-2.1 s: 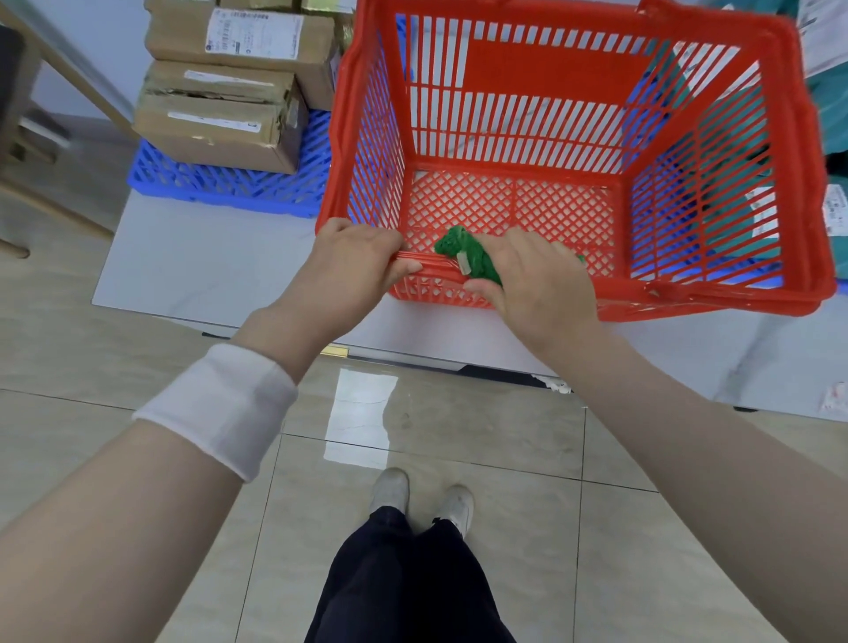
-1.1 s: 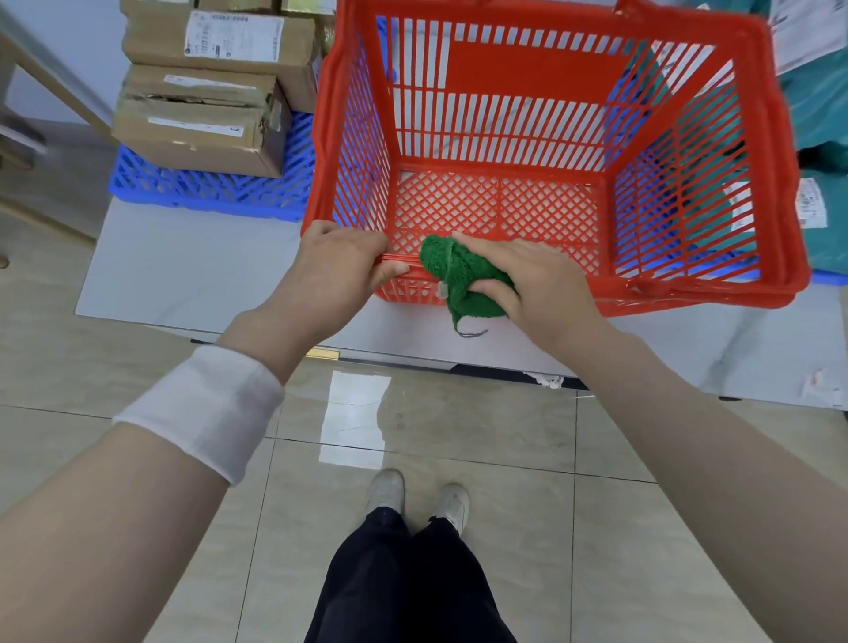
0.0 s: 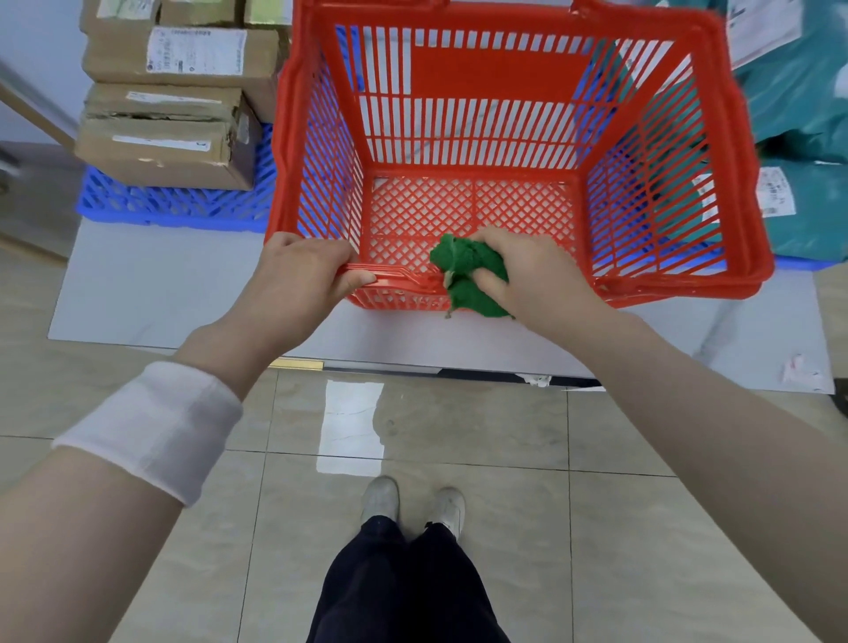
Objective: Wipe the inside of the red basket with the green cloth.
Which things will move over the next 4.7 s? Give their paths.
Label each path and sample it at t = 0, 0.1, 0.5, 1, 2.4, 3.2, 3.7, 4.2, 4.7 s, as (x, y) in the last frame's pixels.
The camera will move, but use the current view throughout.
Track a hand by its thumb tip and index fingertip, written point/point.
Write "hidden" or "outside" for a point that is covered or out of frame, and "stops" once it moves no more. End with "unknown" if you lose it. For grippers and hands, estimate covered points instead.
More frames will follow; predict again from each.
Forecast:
red plastic shopping basket: (506, 156) (508, 155) (504, 159) (502, 159) (507, 163) (519, 156) (509, 143) (523, 131) (519, 137)
green cloth: (470, 273) (505, 266) (552, 280) (579, 278) (640, 231) (773, 342) (825, 209) (844, 131) (776, 209)
left hand: (375, 262)/(353, 263) (374, 261)/(352, 263) (374, 262)/(352, 263) (372, 262)/(350, 270) (367, 267)/(346, 278) (372, 221)/(365, 191) (242, 135)/(244, 141) (275, 90)/(272, 136) (281, 82)/(289, 149)
right hand: (466, 268)/(463, 243) (507, 258)/(497, 230) (541, 273)/(542, 252) (585, 294)/(571, 262) (654, 207)/(649, 211) (797, 324)/(838, 303) (843, 208)/outside outside (760, 160)/(747, 159)

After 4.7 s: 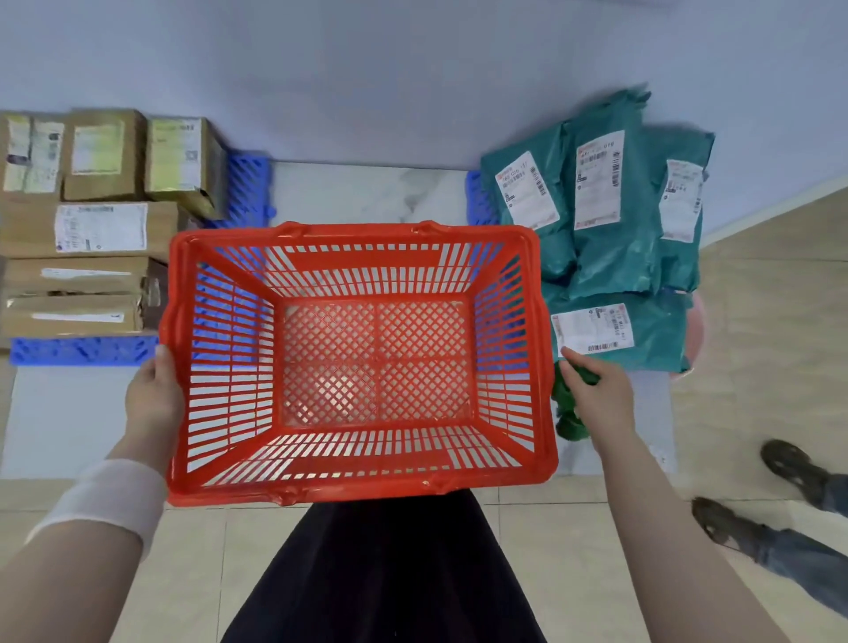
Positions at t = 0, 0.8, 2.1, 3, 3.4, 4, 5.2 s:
red plastic shopping basket: (363, 365) (364, 385) outside hidden hidden outside outside
green cloth: (572, 402) (562, 428) (16, 640) outside outside outside outside
left hand: (159, 342)/(181, 365) (142, 374)/(162, 391) outside unknown
right hand: (562, 361)/(560, 348) (550, 338)/(540, 382) outside/(1, 595) outside unknown

